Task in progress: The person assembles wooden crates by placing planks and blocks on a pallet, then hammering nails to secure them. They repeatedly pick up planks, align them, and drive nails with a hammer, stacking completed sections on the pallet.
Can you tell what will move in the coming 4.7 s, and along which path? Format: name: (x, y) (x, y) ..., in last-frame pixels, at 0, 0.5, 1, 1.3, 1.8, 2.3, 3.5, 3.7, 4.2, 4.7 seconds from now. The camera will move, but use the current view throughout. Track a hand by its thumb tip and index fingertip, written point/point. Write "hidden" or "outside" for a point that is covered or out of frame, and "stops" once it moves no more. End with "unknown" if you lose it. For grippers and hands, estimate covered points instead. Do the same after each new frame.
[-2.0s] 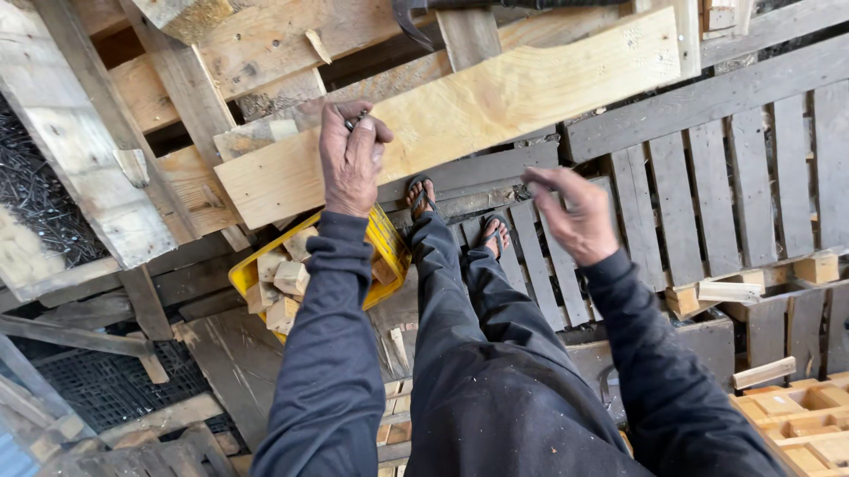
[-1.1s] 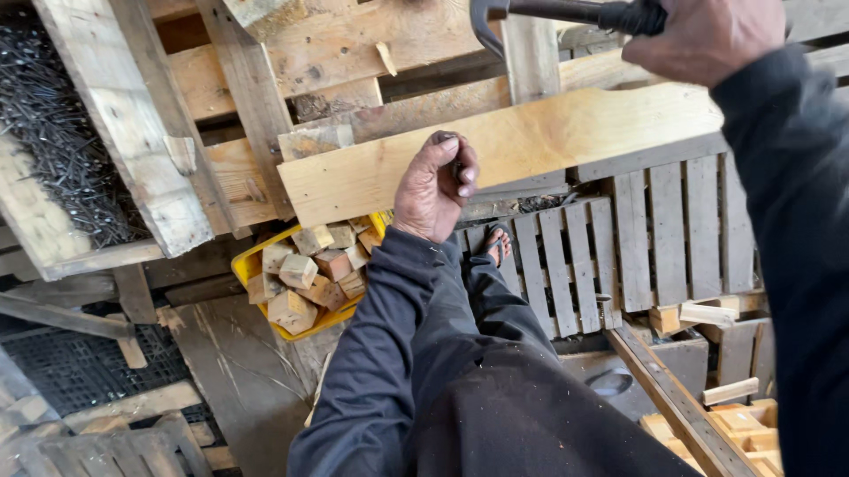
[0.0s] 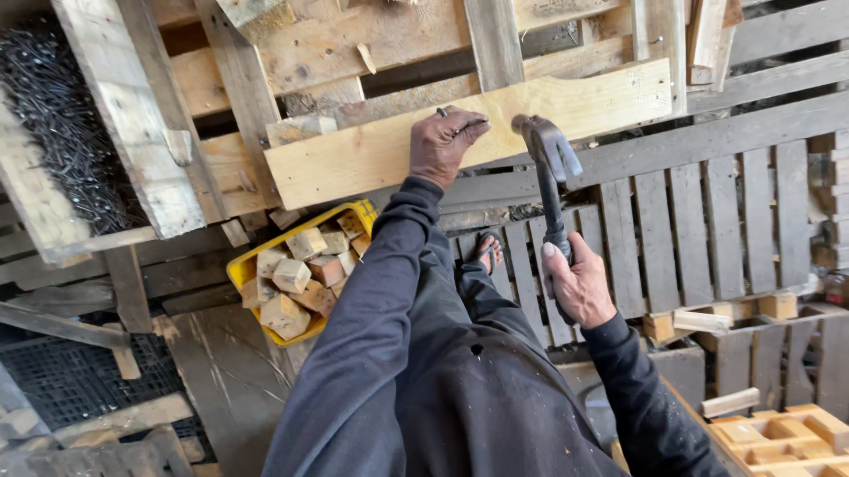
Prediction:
claw hammer with black handle: (550, 201) (675, 192) (802, 234) (566, 173) (553, 181) (537, 183) (732, 275) (542, 190) stops
handful of nails: (451, 119) (444, 108) (414, 92) hidden hidden hidden hidden hidden hidden hidden
left hand: (488, 129)/(483, 120) (458, 93)/(463, 85) (420, 76)/(410, 77) (407, 84)/(404, 73) (412, 70)/(411, 58) (424, 58)/(421, 53) (402, 88)/(399, 64) (392, 82)/(384, 67) stops
right hand: (546, 248)/(552, 256) (619, 276)/(605, 247) (812, 238)/(754, 231) (587, 217)/(587, 235) (563, 218)/(567, 231) (542, 217)/(546, 235) (594, 271)/(579, 253) (566, 219)/(564, 244) (558, 213)/(566, 217) (570, 219)/(573, 224)

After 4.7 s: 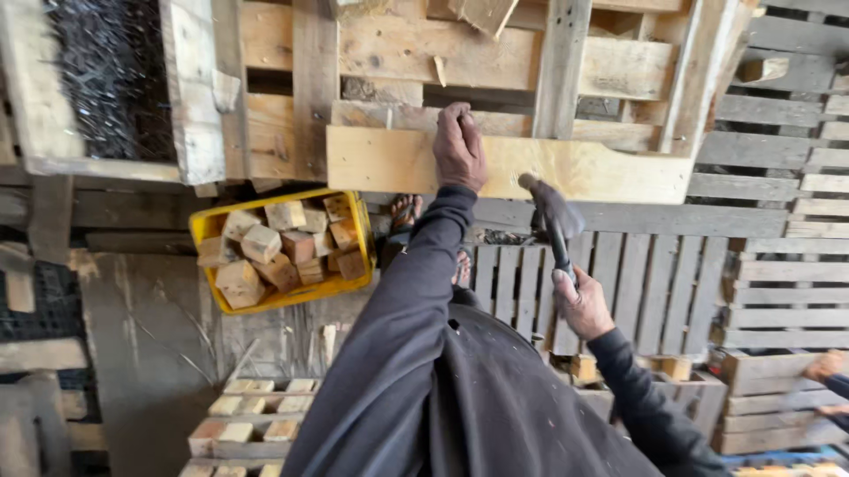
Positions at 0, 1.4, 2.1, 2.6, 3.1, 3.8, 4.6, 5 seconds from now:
claw hammer with black handle: (557, 241) (541, 111) stops
long pale wooden plank: (511, 167) (487, 165) (487, 156) (490, 151) (490, 149) (472, 149) (468, 155) (479, 159)
left hand: (464, 108)/(463, 97) (357, 196)/(332, 115) (354, 181)/(331, 105) (343, 157)/(327, 97) (339, 153)/(323, 93) (350, 146)/(337, 136) (353, 154)/(345, 138) (354, 159)/(345, 142)
right hand: (569, 271)/(566, 274) (383, 153)/(383, 107) (378, 164)/(371, 118) (377, 148)/(376, 115) (396, 122)/(362, 133) (418, 121)/(386, 128) (381, 169)/(383, 132) (379, 166)/(387, 120)

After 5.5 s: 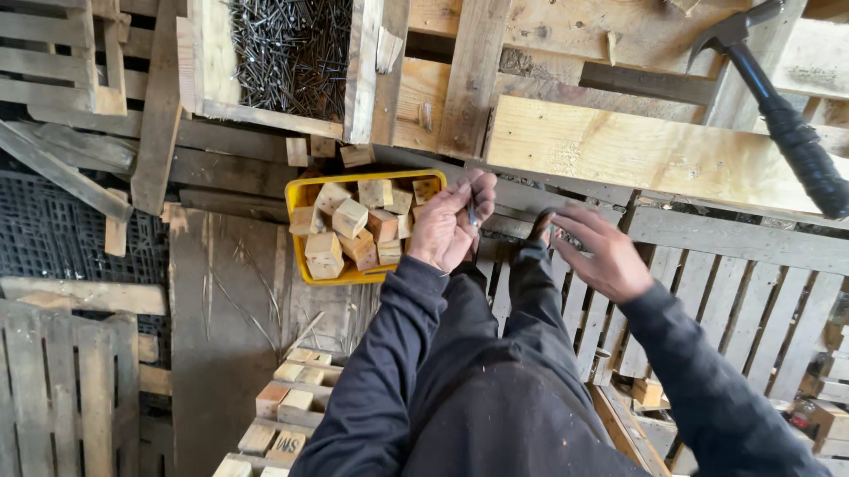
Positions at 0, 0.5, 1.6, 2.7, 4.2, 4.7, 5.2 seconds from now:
claw hammer with black handle: (772, 106) (746, 92) (600, 171) (591, 163) (598, 200) (603, 220) (586, 207)
long pale wooden plank: (683, 162) (683, 162) (700, 156) (692, 148) stops
handful of nails: (474, 209) (512, 200) (515, 110) hidden hidden (531, 131) (527, 139)
left hand: (460, 184)/(475, 177) (490, 172)/(506, 171) (520, 108)/(517, 100) (453, 97)/(443, 96) (447, 72)/(442, 75) (540, 125)/(535, 113) (542, 134)/(543, 117)
right hand: (562, 242)/(562, 208) (751, 154)/(789, 142) (605, 226)/(607, 223) (627, 204)/(626, 203) (601, 238)/(608, 229) (594, 261)/(599, 258) (591, 257)/(596, 260)

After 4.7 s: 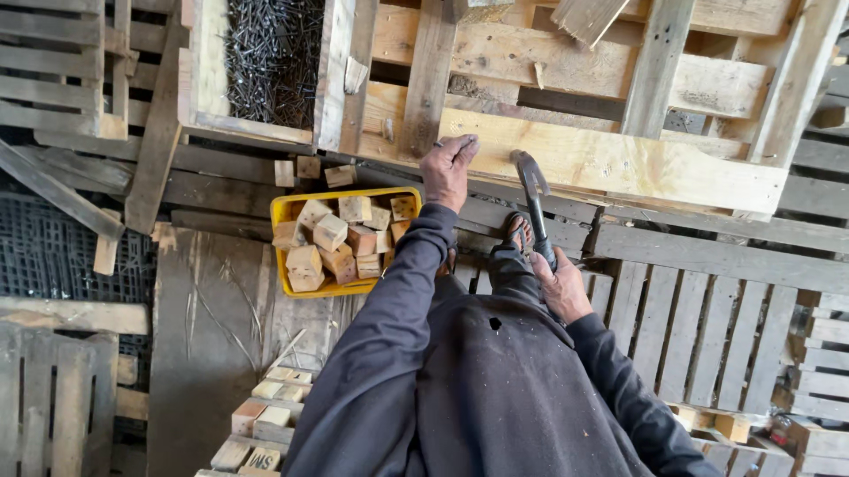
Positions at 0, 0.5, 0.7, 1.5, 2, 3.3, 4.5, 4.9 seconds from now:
claw hammer with black handle: (537, 219) (519, 205) (544, 200) (528, 204) (579, 221) (658, 88) hidden hidden
long pale wooden plank: (613, 163) (612, 162) (613, 162) (614, 163) (613, 164) (600, 183) hidden outside
left hand: (476, 137)/(472, 127) (480, 145)/(479, 131) (454, 128)/(456, 110) (444, 75)/(448, 109) (428, 76)/(436, 98) (262, 43)/(263, 47) (313, 334)/(303, 319) outside
right hand: (532, 255)/(540, 255) (524, 248)/(532, 253) (547, 254)/(549, 258) (535, 231)/(548, 242) (554, 238)/(555, 244) (690, 100)/(697, 79) unknown

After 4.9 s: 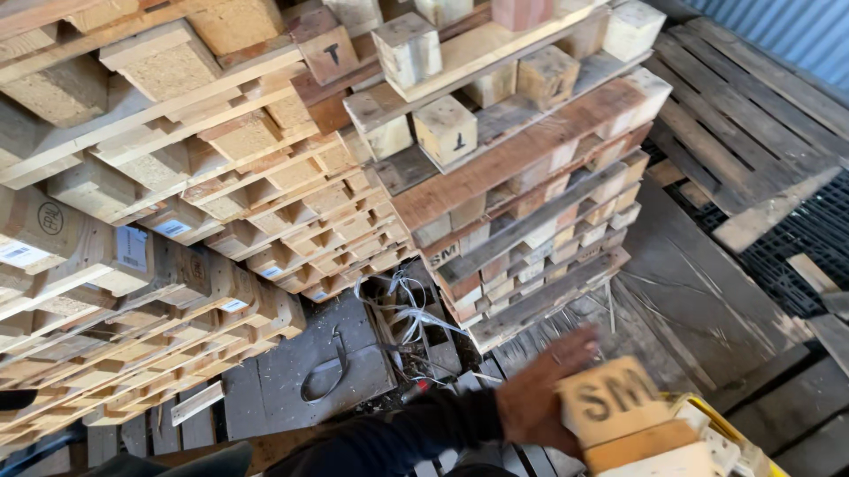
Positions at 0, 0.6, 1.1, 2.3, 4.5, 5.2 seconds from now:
long pale wooden plank: (663, 466) (521, 350) (588, 281) outside (427, 54) (464, 25)
wooden spacer block: (613, 401) hidden hidden (244, 66) (318, 154) (351, 120)
left hand: (584, 465)/(598, 358) (475, 336)/(470, 275) (610, 237)/(624, 202) (213, 54)/(186, 52) (310, 122)/(278, 111) (335, 142)/(307, 135)
right hand: (642, 450)/(625, 461) (558, 323)/(552, 348) (588, 294)/(579, 316) outside unknown

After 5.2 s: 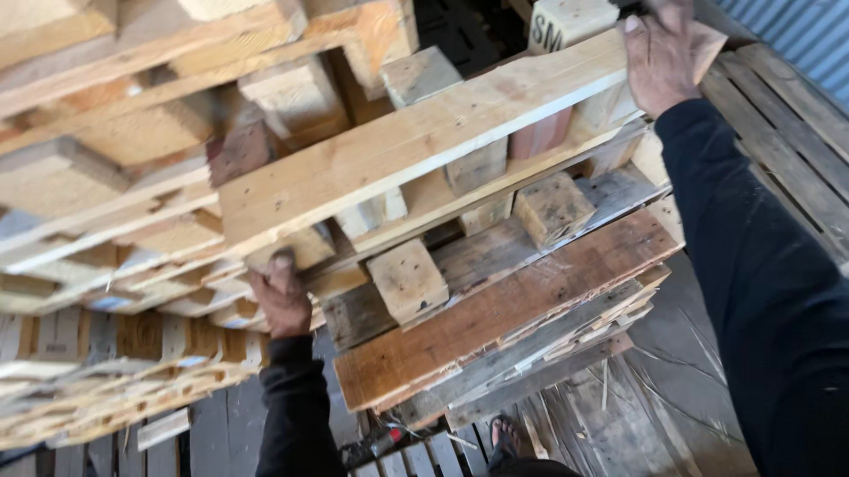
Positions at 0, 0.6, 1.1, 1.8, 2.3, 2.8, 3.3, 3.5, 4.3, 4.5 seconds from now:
long pale wooden plank: (458, 126) (420, 171) (420, 171) hidden hidden hidden hidden hidden hidden hidden
wooden spacer block: (292, 249) (297, 277) (297, 277) hidden hidden hidden hidden hidden hidden hidden
left hand: (279, 258)/(246, 241) (485, 274)/(473, 257) (493, 286)/(483, 282) (511, 463)/(512, 447) outside outside outside outside outside outside
right hand: (629, 17)/(625, 15) outside outside outside outside outside outside outside outside outside

